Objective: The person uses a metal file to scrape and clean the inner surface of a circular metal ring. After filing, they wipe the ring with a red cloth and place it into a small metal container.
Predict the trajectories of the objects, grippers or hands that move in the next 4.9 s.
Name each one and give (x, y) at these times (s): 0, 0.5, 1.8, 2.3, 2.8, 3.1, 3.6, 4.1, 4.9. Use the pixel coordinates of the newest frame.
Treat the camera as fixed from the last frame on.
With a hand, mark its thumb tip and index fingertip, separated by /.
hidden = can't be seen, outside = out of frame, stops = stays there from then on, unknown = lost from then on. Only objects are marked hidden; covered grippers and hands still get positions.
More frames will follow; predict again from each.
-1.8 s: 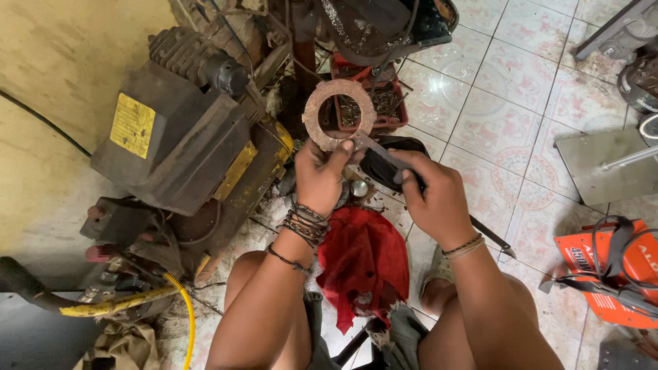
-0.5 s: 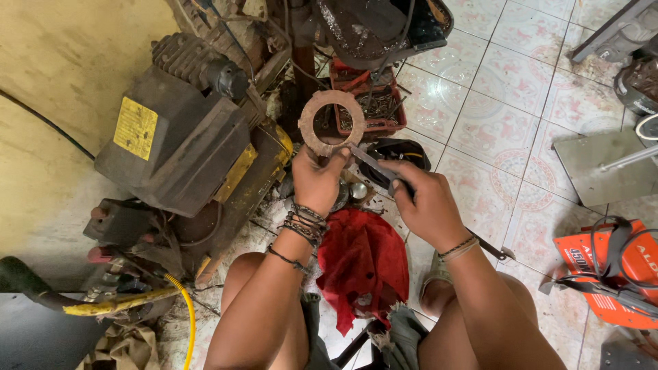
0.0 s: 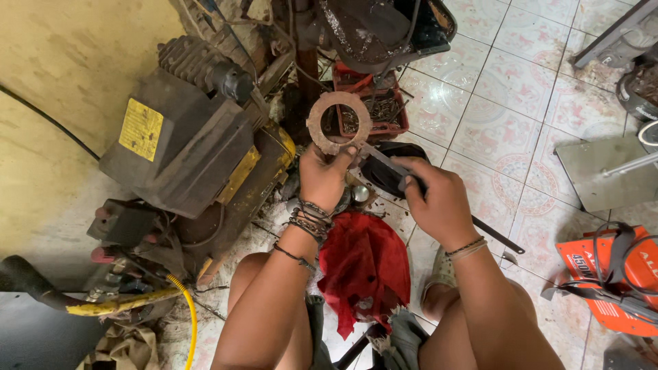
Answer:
long thin flat metal file blade: (399, 170) (394, 179) (395, 163) (370, 155) (366, 156) (369, 152) (368, 149) (370, 150) (364, 143)
left hand: (349, 148)/(345, 136) (344, 152)/(343, 144) (346, 146)/(350, 138) (346, 137)/(348, 135) (346, 137)/(347, 134) (351, 134)/(350, 127) (352, 135)/(347, 142) (358, 140)/(353, 132) (358, 143)/(355, 137)
right hand: (411, 182)/(389, 163) (404, 189)/(381, 169) (407, 176)/(392, 156) (385, 186)/(374, 154) (388, 189)/(371, 158) (390, 188)/(374, 156) (388, 186)/(373, 153) (385, 183)/(373, 153) (386, 184)/(369, 147)

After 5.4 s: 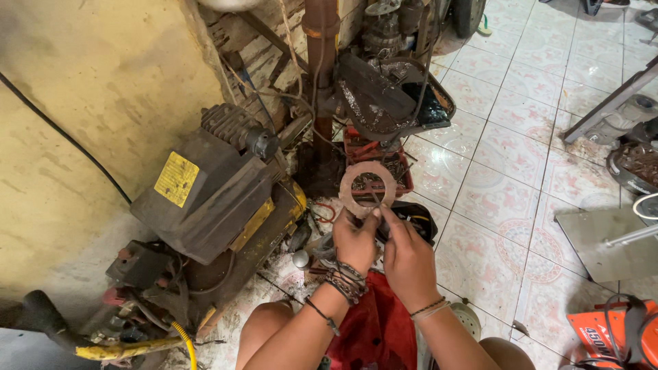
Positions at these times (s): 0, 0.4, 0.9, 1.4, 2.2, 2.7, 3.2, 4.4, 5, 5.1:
notched brown metal ring: (367, 189) (365, 188) (352, 183) (371, 192) (355, 183) (342, 179) (358, 188) (343, 180) (329, 178) (326, 178)
long thin flat metal file blade: (378, 203) (379, 204) (374, 211) (383, 205) (373, 203) (365, 206) (374, 203) (367, 206) (355, 206) (351, 206)
left hand: (375, 209)/(372, 210) (374, 209)/(371, 205) (362, 200)/(357, 191) (372, 211)/(374, 208) (366, 206)/(360, 195) (352, 201)/(346, 188) (368, 215)/(363, 202) (354, 205)/(346, 193) (342, 204)/(335, 192) (338, 206)/(330, 195)
right hand: (397, 238)/(383, 207) (397, 241)/(382, 206) (391, 241)/(375, 210) (398, 237)/(384, 206) (386, 231)/(371, 202) (381, 235)/(366, 208) (387, 229)/(373, 201) (384, 232)/(368, 205) (373, 234)/(358, 208) (369, 232)/(354, 207)

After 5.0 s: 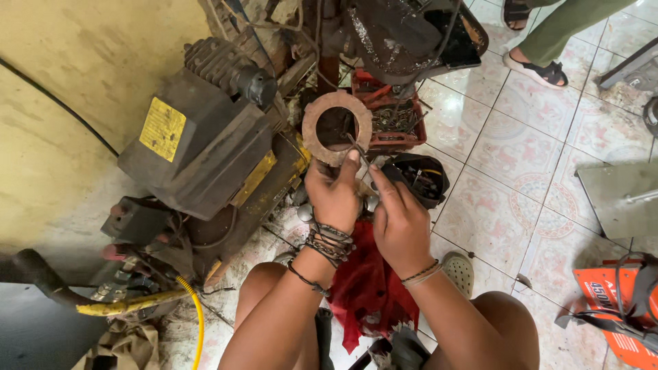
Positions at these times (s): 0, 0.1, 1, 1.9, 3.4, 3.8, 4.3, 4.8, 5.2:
notched brown metal ring: (337, 127) (333, 128) (312, 138) (281, 136) (284, 134) (311, 135) (318, 128) (310, 126) (305, 127)
long thin flat metal file blade: (367, 162) (362, 161) (331, 160) (309, 171) (306, 163) (323, 156) (345, 162) (344, 164) (342, 168)
left hand: (352, 158)/(343, 144) (346, 160)/(338, 148) (324, 164)/(320, 153) (293, 163)/(288, 150) (296, 161)/(293, 151) (322, 162)/(316, 150) (333, 156)/(327, 145) (323, 157)/(316, 145) (318, 156)/(310, 145)
right hand: (387, 194)/(371, 164) (383, 192)/(366, 163) (350, 192)/(332, 164) (330, 199)/(312, 172) (329, 191)/(311, 167) (345, 183)/(326, 157) (365, 190)/(347, 162) (367, 194)/(348, 168) (365, 197)/(346, 171)

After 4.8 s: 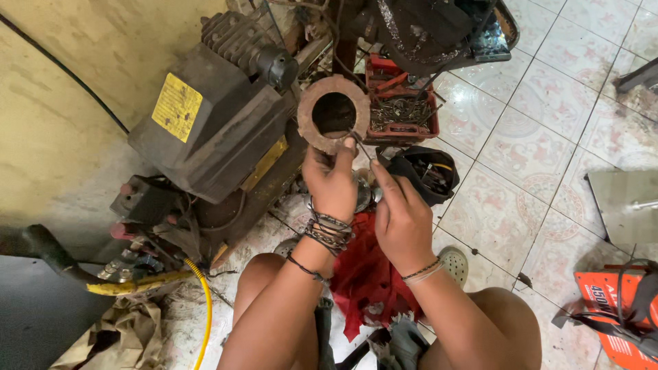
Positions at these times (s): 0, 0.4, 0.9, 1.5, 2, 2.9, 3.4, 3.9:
notched brown metal ring: (333, 114) (328, 115) (332, 116) (332, 115) (313, 107) (369, 121) (340, 111) (347, 116)
long thin flat metal file blade: (369, 157) (367, 161) (366, 161) (370, 163) (377, 163) (398, 154) (384, 163) (383, 160)
left hand: (344, 147)/(338, 135) (339, 147)/(331, 134) (341, 147)/(333, 135) (342, 147)/(334, 135) (328, 135)/(319, 121) (360, 144)/(365, 141) (345, 142)/(344, 133) (349, 150)/(347, 145)
right hand: (391, 190)/(374, 162) (388, 192)/(371, 164) (388, 195)/(371, 165) (390, 196)/(374, 166) (401, 201)/(383, 171) (420, 184)/(404, 158) (407, 195)/(388, 166) (405, 196)/(388, 165)

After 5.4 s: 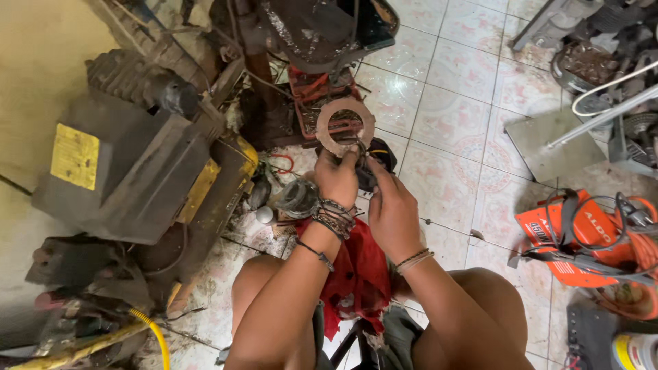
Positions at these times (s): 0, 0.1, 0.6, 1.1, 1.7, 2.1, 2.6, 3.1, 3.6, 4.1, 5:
notched brown metal ring: (345, 126) (359, 128) (400, 139) (387, 139) (319, 142) (263, 154) (269, 157) (285, 142) (292, 140) (276, 136) (301, 136)
long thin flat metal file blade: (366, 155) (380, 156) (417, 165) (401, 165) (332, 161) (281, 179) (288, 190) (312, 185) (321, 186) (310, 185) (321, 178)
left hand: (351, 147)/(347, 138) (364, 151)/(360, 143) (402, 157)/(403, 156) (390, 158)/(385, 151) (326, 161)/(320, 153) (272, 174)/(265, 169) (280, 180)/(272, 173) (294, 169)/(288, 158) (301, 163)/(292, 150) (287, 158)/(283, 148) (299, 159)/(299, 154)
right hand: (380, 188)/(369, 157) (394, 190)/(383, 160) (428, 208)/(422, 176) (408, 208)/(403, 174) (347, 203)/(335, 166) (300, 214)/(283, 179) (305, 226)/(288, 192) (331, 223)/(315, 188) (342, 221)/(325, 186) (334, 224)/(316, 191) (340, 210)/(327, 182)

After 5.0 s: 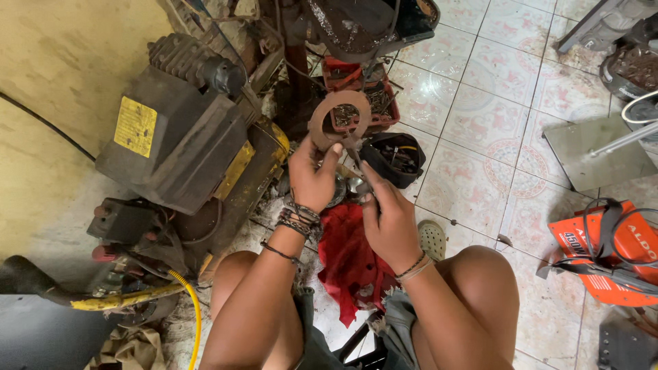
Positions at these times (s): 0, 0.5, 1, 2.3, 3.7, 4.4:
notched brown metal ring: (340, 120) (339, 117) (358, 129) (346, 127) (351, 124) (346, 134)
long thin flat metal file blade: (357, 160) (363, 167) (374, 164) (368, 168) (376, 166) (373, 172)
left hand: (337, 142)/(337, 138) (341, 142)/(343, 135) (356, 149)/(358, 146) (348, 148)/(347, 141) (353, 143)/(357, 140) (354, 149)/(348, 141)
right hand: (372, 193)/(362, 165) (378, 200)/(367, 169) (384, 200)/(377, 165) (383, 210)/(375, 174) (389, 203)/(381, 171) (386, 207)/(375, 173)

